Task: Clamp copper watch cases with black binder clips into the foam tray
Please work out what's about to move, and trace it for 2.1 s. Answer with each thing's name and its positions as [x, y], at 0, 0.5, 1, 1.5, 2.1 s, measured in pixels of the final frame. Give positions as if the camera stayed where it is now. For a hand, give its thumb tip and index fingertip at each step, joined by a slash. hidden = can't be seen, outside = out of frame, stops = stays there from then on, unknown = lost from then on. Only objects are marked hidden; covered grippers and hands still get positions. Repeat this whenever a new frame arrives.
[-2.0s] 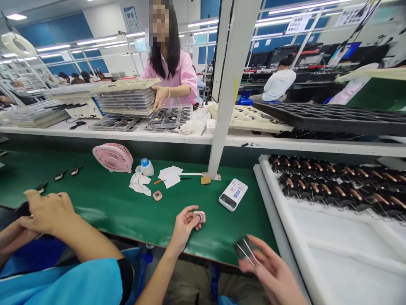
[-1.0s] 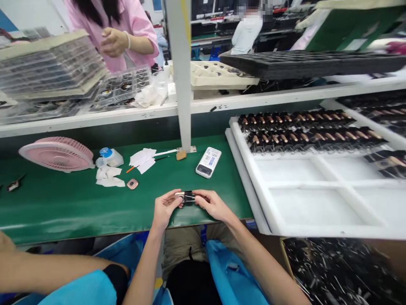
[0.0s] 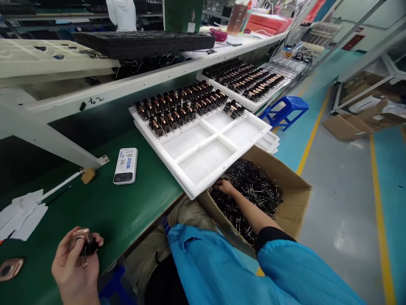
copper watch case: [81, 236] [84, 235] [83, 237] [107, 230] [115, 226]
black binder clip: [90, 246] [91, 245] [91, 246] [106, 242] [93, 249]
black binder clip: hidden hidden [245, 178] [145, 247] [109, 221]
left hand: [85, 235]/[79, 229] [88, 233]/[80, 230] [90, 234]/[83, 230] [102, 235]/[102, 226] [106, 236]/[106, 224]

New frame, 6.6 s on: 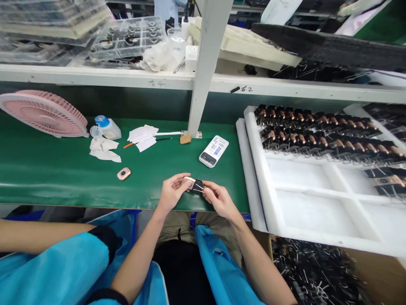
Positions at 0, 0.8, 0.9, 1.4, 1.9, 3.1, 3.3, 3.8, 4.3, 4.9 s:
copper watch case: [189, 183] [175, 172] [175, 171] [183, 176] [185, 180] [198, 202] [257, 206] [384, 177] [374, 173] [374, 173]
copper watch case: [124, 174] [124, 174] [124, 174] [124, 174] [124, 174] [124, 174] [130, 173] [152, 172] [169, 172] [183, 177]
black binder clip: [198, 186] [179, 182] [176, 182] [184, 185] [186, 188] [191, 199] [249, 194] [385, 166] [371, 165] [371, 165]
black binder clip: hidden hidden hidden hidden [217, 212] [212, 206] [282, 217] [396, 188] [379, 183] [379, 183]
left hand: [192, 182]/[191, 175] [187, 173]/[182, 163] [187, 173]/[182, 164] [194, 179]/[189, 171] [193, 182]/[191, 174] unknown
right hand: [204, 188]/[197, 184] [280, 262]/[269, 259] [287, 239]/[282, 242] [318, 252]/[315, 262] [234, 224]/[225, 219] [233, 207]/[217, 198] [325, 222]/[290, 197] [401, 189]/[402, 186] outside [273, 229]/[276, 231]

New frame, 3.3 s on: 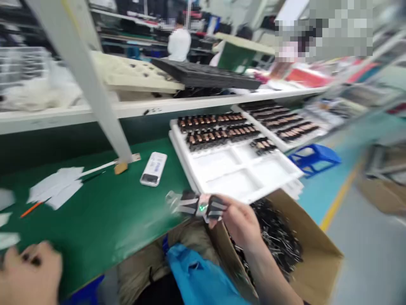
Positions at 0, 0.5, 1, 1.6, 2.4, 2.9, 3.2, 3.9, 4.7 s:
copper watch case: [203, 206] [261, 147] [257, 147] stops
copper watch case: [49, 246] [90, 227] [121, 213] [142, 210] [138, 212] [134, 216] [137, 217] [126, 213] [132, 212]
black binder clip: [188, 202] [257, 142] [252, 144] [252, 144] [252, 144] [252, 144] [252, 144] hidden hidden
black binder clip: [216, 208] [266, 153] [260, 152] [260, 152] [260, 152] [260, 152] [260, 152] hidden hidden
black binder clip: hidden hidden hidden hidden [176, 237] [147, 218] [146, 218] [129, 225] [135, 225]
right hand: [227, 204]/[209, 193] [264, 154]/[266, 151] [297, 170]/[304, 164] [230, 212]/[233, 213] [179, 247]/[174, 248] [152, 216]/[150, 217] [151, 219]/[148, 216] [233, 214]/[234, 218] [269, 224]/[265, 235]

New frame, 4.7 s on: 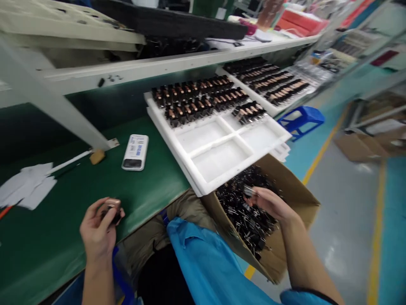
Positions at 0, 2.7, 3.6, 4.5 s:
copper watch case: [112, 205] [235, 119] stops
right hand: [253, 189]/[250, 199] [256, 165]/[252, 165] [239, 191]/[239, 197] [142, 200]/[140, 201]

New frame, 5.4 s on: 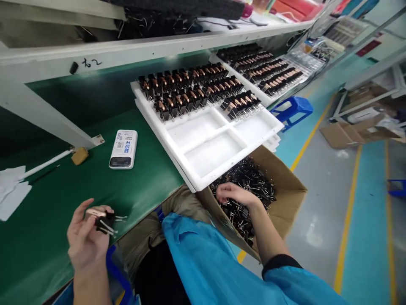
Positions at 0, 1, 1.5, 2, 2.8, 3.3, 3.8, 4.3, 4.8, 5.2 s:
copper watch case: [95, 214] [95, 211] [111, 207] [115, 213] [122, 216] [231, 110] [225, 110] stops
black binder clip: [107, 222] [101, 223] [108, 224] [89, 232] [98, 234] [223, 102] [221, 105] hidden hidden hidden
black binder clip: hidden [262, 172] [154, 197] [125, 209] [125, 216] [238, 118] [231, 115] hidden hidden hidden
left hand: [95, 214]/[91, 200] [99, 212]/[95, 203] [105, 216]/[101, 205] [106, 223]/[109, 209] [114, 227]/[115, 211] [96, 223]/[101, 226] [98, 221]/[93, 208] [100, 203]/[92, 194] [105, 207]/[93, 202] [104, 207]/[92, 197]
right hand: [215, 193]/[215, 198] [264, 177]/[259, 177] [163, 211]/[163, 195] [128, 205]/[130, 209] [123, 216]/[126, 221] [240, 127]/[237, 121] [231, 116]/[233, 115] [253, 153]/[246, 155] [210, 177]/[212, 174] [233, 184]/[233, 187]

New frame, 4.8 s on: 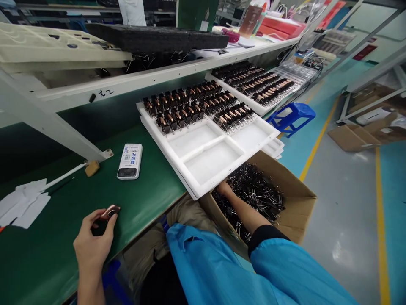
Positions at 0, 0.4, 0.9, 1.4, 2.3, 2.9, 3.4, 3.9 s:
copper watch case: [110, 212] [108, 213] [105, 215] [109, 222] [111, 225] [93, 226] [99, 223] [108, 214]
black binder clip: hidden hidden [227, 199] [144, 219] [125, 217] [104, 234] [104, 234] [113, 225]
left hand: [113, 214]/[102, 210] [112, 214]/[101, 205] [112, 215]/[107, 208] [112, 221]/[112, 211] [117, 223]/[118, 213] [92, 226]/[89, 215] [102, 222]/[98, 216] [111, 217]/[104, 207]
right hand: [213, 186]/[216, 183] [237, 192]/[237, 196] [232, 198]/[234, 209] [149, 210]/[145, 215] [129, 213]/[126, 208] [211, 219]/[211, 222] unknown

